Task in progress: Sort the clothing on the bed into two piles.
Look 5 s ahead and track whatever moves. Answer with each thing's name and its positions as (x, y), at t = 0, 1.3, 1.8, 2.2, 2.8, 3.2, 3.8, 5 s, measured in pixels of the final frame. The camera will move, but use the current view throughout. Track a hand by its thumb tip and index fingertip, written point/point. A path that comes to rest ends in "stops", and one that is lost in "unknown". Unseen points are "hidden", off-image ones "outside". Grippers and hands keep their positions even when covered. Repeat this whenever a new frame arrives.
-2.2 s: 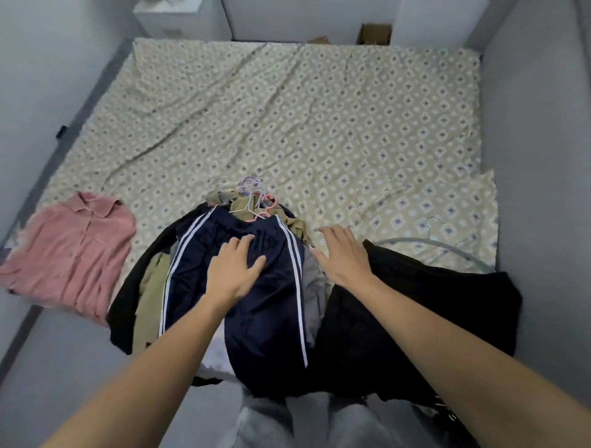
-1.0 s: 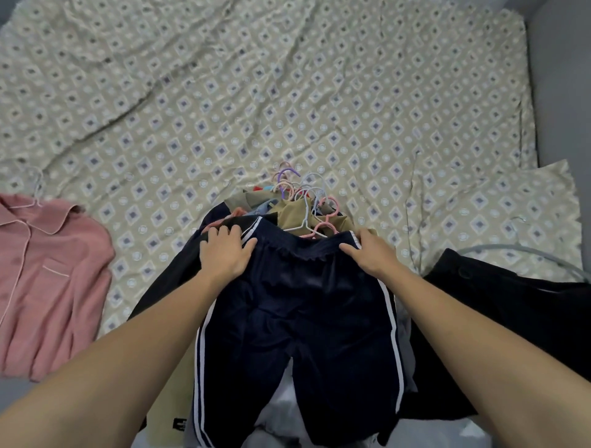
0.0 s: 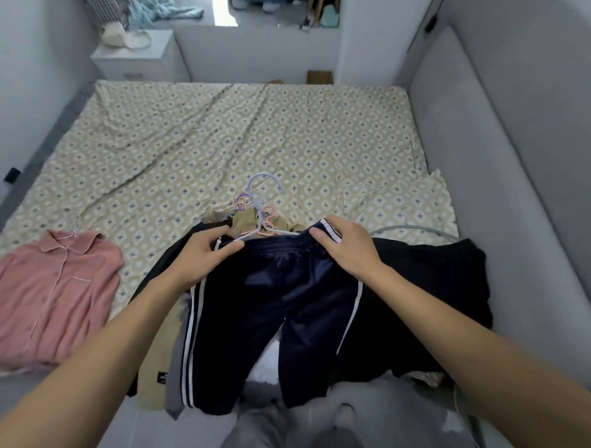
navy shorts with white stripes: (275, 300) (494, 403) (433, 283) (426, 278) (302, 283) stops
gray printed T-shirt: (266, 365) (266, 365) (266, 365) (266, 365) (266, 365) (266, 365) (264, 321) (7, 363)
left hand: (244, 240)/(239, 246) (440, 308)/(420, 317) (399, 229)/(390, 229) (379, 227)/(380, 226) (274, 241)/(272, 233) (214, 238)/(211, 228) (212, 239)/(209, 239) outside
right hand: (311, 229)/(326, 240) outside (472, 235)/(480, 240) (457, 237)/(461, 229) (333, 233)/(332, 220) (294, 251)/(300, 238) (294, 241)/(301, 246) outside

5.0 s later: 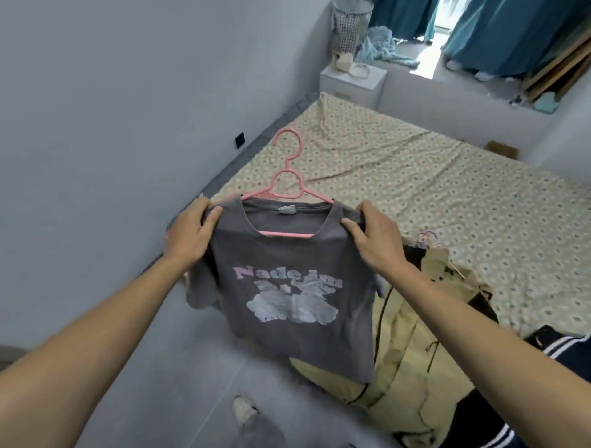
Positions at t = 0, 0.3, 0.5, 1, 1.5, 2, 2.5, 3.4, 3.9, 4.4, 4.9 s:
gray printed T-shirt: (288, 282) (241, 269) (236, 259) (234, 239) (249, 243) (254, 236) stops
khaki and black jacket: (416, 365) (416, 365) (416, 365) (416, 365) (416, 365) (416, 365) (416, 365) (395, 327) (417, 318) (435, 245) (372, 123)
left hand: (218, 208)/(212, 219) (175, 195)/(168, 206) (176, 184)/(169, 194) (201, 164)/(192, 169) (234, 156)/(233, 157) (281, 173)/(284, 172) (367, 208)/(366, 206) (430, 256)/(408, 248) (451, 235)/(430, 237) (446, 144)/(413, 151) (358, 11)/(326, 36)
right hand: (346, 218)/(358, 224) (286, 213)/(298, 219) (277, 209)/(290, 214) (271, 200)/(279, 203) (289, 190)/(297, 187) (327, 201)/(338, 201) (419, 256)/(428, 256) (468, 287)/(480, 293) (514, 278)/(525, 298) (546, 174)/(566, 199) (474, 41)/(498, 69)

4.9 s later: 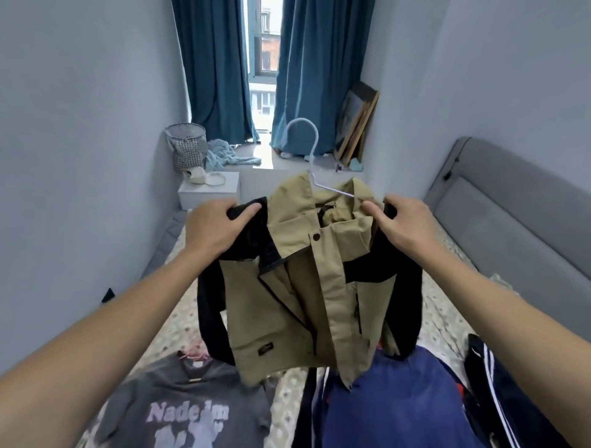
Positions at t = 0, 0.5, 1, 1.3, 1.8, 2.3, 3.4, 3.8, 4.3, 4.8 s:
khaki and black jacket: (305, 277) (185, 344) outside outside outside (184, 415) stops
blue pants: (397, 406) (397, 406) (397, 406) (397, 406) (397, 406) (397, 406) (397, 406) (397, 406) (401, 406) (421, 385)
left hand: (258, 202)/(229, 224) (59, 298)/outside outside outside (79, 376)/(42, 395) (124, 342)/(122, 340) (372, 347)/(351, 340) (381, 339)/(364, 332) (364, 351)/(352, 355) (367, 329)/(363, 342)
right hand: (366, 204)/(396, 221) (254, 281)/(298, 302) outside outside (181, 372)/(199, 386) (211, 336)/(222, 327) (425, 359)/(427, 346) (425, 339)/(424, 333) (415, 347)/(415, 346) (424, 324)/(432, 328)

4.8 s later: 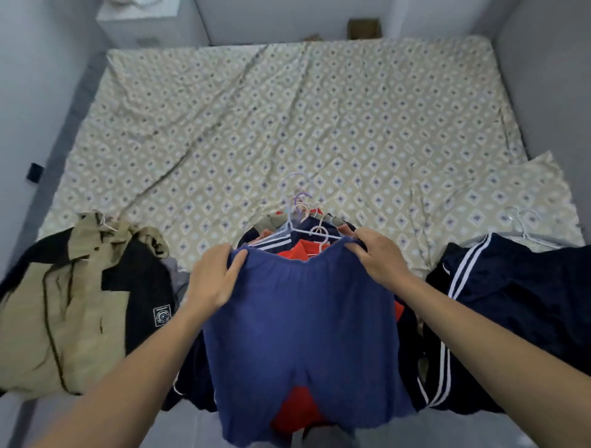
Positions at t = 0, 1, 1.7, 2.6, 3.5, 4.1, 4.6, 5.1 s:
blue pants: (305, 328) outside outside outside (47, 316) outside outside outside
left hand: (241, 250)/(230, 269) outside outside outside outside outside outside outside
right hand: (348, 243)/(357, 250) outside outside outside (57, 249)/(66, 258) outside outside unknown

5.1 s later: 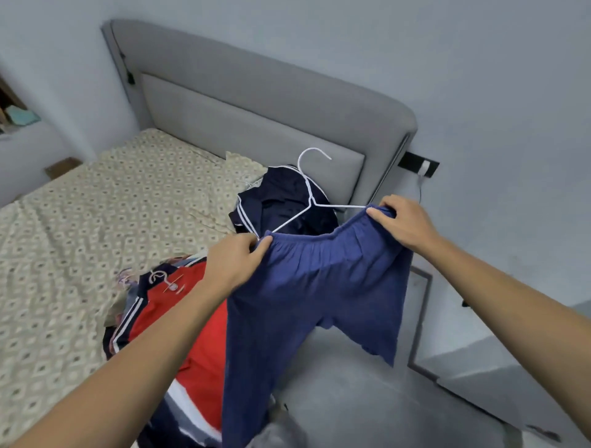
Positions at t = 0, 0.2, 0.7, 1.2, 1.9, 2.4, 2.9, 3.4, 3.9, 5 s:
blue pants: (309, 291) (318, 270) (303, 222) (284, 231) (286, 241) (288, 220) stops
red polo shirt: (189, 328) (189, 328) (189, 328) (189, 328) (189, 328) (189, 328) (189, 328) (193, 298) (149, 279) outside
left hand: (268, 235)/(247, 257) (288, 198)/(271, 215) (267, 158)/(261, 171) (241, 184)/(242, 191) (247, 219)/(237, 220) (226, 279)/(214, 285) (157, 309)/(144, 314) (154, 313)/(149, 318) (82, 296)/(82, 305) outside
right hand: (370, 209)/(385, 220) (373, 172)/(386, 182) (322, 129)/(333, 136) (278, 157)/(285, 159) (263, 194)/(255, 190) (235, 250)/(225, 247) (202, 267)/(199, 260) (199, 271)/(204, 267) (148, 231)/(160, 229) outside

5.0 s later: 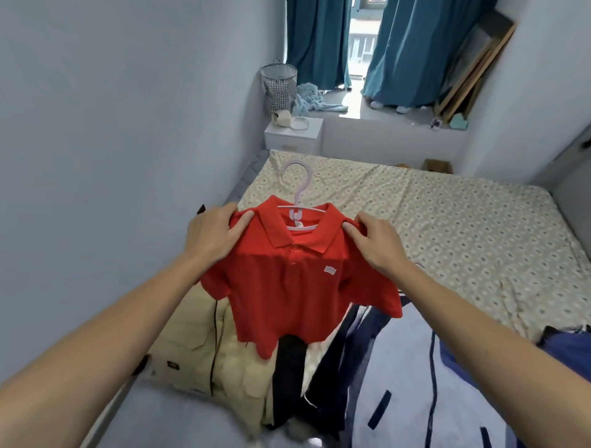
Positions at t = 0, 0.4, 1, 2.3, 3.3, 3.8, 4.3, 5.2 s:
red polo shirt: (294, 272) (224, 314) (190, 376) (242, 313) stops
white and navy track jacket: (420, 379) (420, 379) (420, 379) (420, 379) (420, 379) (386, 402) (406, 368) (362, 242)
left hand: (252, 211)/(232, 226) (164, 266)/(143, 283) (110, 311)/(94, 324) (253, 266)/(253, 261) (405, 298)/(396, 291) (414, 291)/(407, 295) (436, 264)/(421, 271) (325, 167)/(300, 180)
right hand: (344, 222)/(359, 234) (268, 274)/(284, 285) (215, 321)/(225, 334) (298, 276)/(307, 272) (461, 319)/(463, 310) (457, 312)/(456, 304) (502, 282)/(520, 296) (442, 181)/(467, 202)

